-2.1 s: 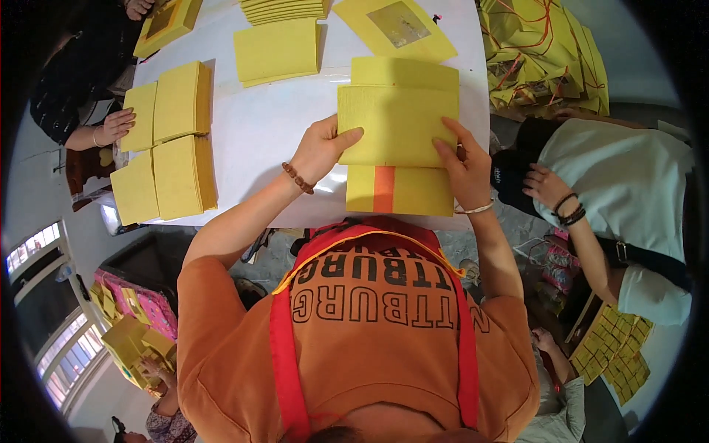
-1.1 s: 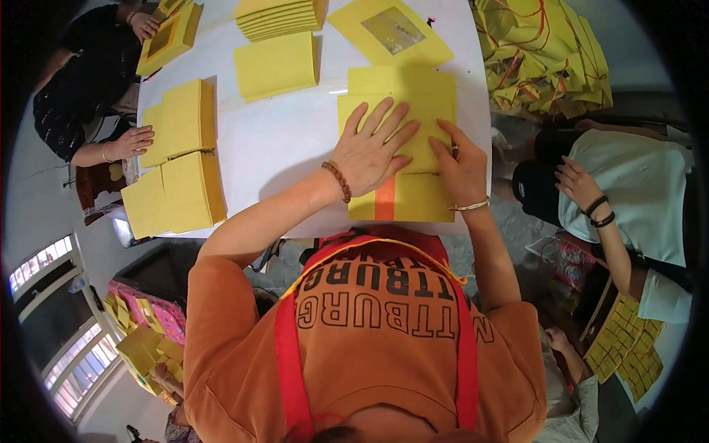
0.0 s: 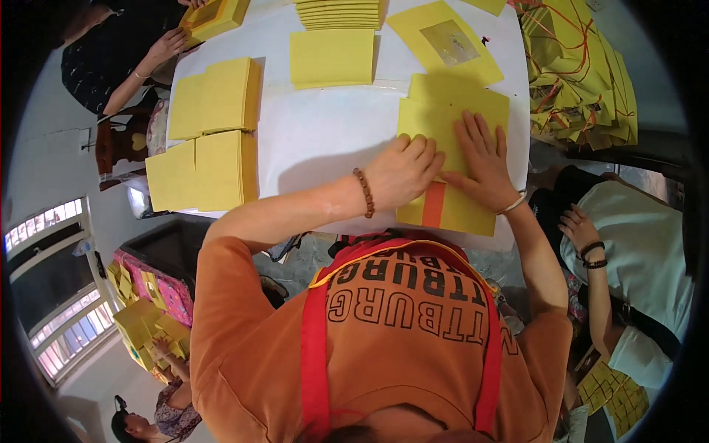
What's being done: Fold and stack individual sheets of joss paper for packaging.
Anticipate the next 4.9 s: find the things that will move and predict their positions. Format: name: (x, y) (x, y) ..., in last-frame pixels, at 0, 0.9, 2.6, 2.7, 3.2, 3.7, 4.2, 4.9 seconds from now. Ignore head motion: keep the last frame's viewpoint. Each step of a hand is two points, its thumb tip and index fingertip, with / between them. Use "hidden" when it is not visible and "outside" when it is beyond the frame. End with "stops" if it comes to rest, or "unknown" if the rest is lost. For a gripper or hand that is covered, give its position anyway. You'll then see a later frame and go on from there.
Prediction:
yellow joss paper bundle: (449, 144) (337, 59) (331, 53) stops
yellow joss paper bundle: (452, 208) (452, 208) (460, 163) (460, 166) (459, 166) (458, 169) (461, 162) (459, 161)
left hand: (425, 181)/(445, 150) (330, 72)/(343, 51) (420, 213)/(431, 199) (421, 213)/(431, 200) (419, 189)/(419, 190) (420, 187)/(419, 192) (411, 183)/(423, 157) (416, 155)/(413, 159)
right hand: (452, 167)/(460, 122) (519, 171)/(522, 153) (476, 186)/(469, 175) (480, 182)/(471, 175) (511, 179)/(475, 172) (517, 196)/(475, 163) (483, 178)/(481, 159) (489, 173)/(499, 158)

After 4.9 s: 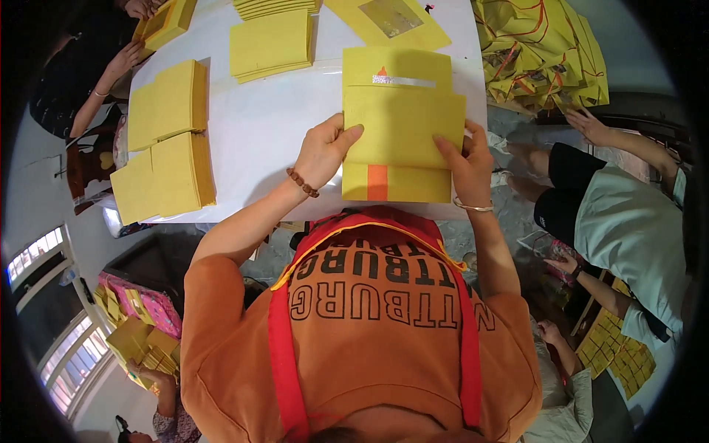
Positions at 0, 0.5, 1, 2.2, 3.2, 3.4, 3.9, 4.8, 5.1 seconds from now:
yellow joss paper bundle: (402, 126) (399, 122) (398, 122) (419, 99) (271, 36) (279, 43) (281, 43) (271, 46) (271, 46)
yellow joss paper bundle: (398, 184) (398, 184) (398, 184) (398, 184) (398, 184) (398, 184) (398, 184) (396, 138) (397, 135)
left hand: (360, 128)/(359, 134) (358, 121)/(352, 127) (402, 161)/(420, 132) (395, 120)/(404, 106) (266, 61)/(280, 34) (272, 66)/(289, 40) (288, 68)/(293, 43) (364, 191)/(366, 177) (365, 173)/(363, 169)
right hand: (441, 137)/(452, 121) (439, 129)/(446, 125) (434, 135)/(445, 122) (502, 130)/(503, 96) (452, 147)/(448, 126) (449, 147)/(448, 126) (436, 153)/(433, 132) (437, 150)/(425, 143) (448, 143)/(425, 144)

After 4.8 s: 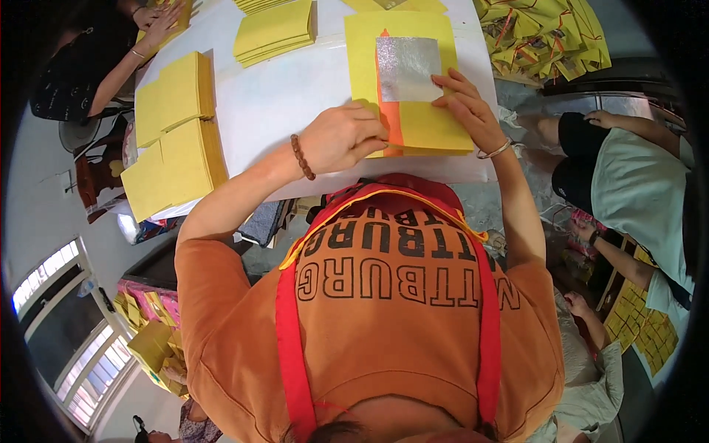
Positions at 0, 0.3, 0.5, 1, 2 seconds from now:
left hand: (379, 150)/(380, 136) (378, 132)/(376, 129) (376, 127)/(374, 129) (372, 113)/(376, 114) (369, 128)/(375, 119)
right hand: (447, 107)/(435, 103) (458, 99)/(436, 104) (459, 97)/(436, 104) (455, 109)/(434, 104) (451, 127)/(445, 116)

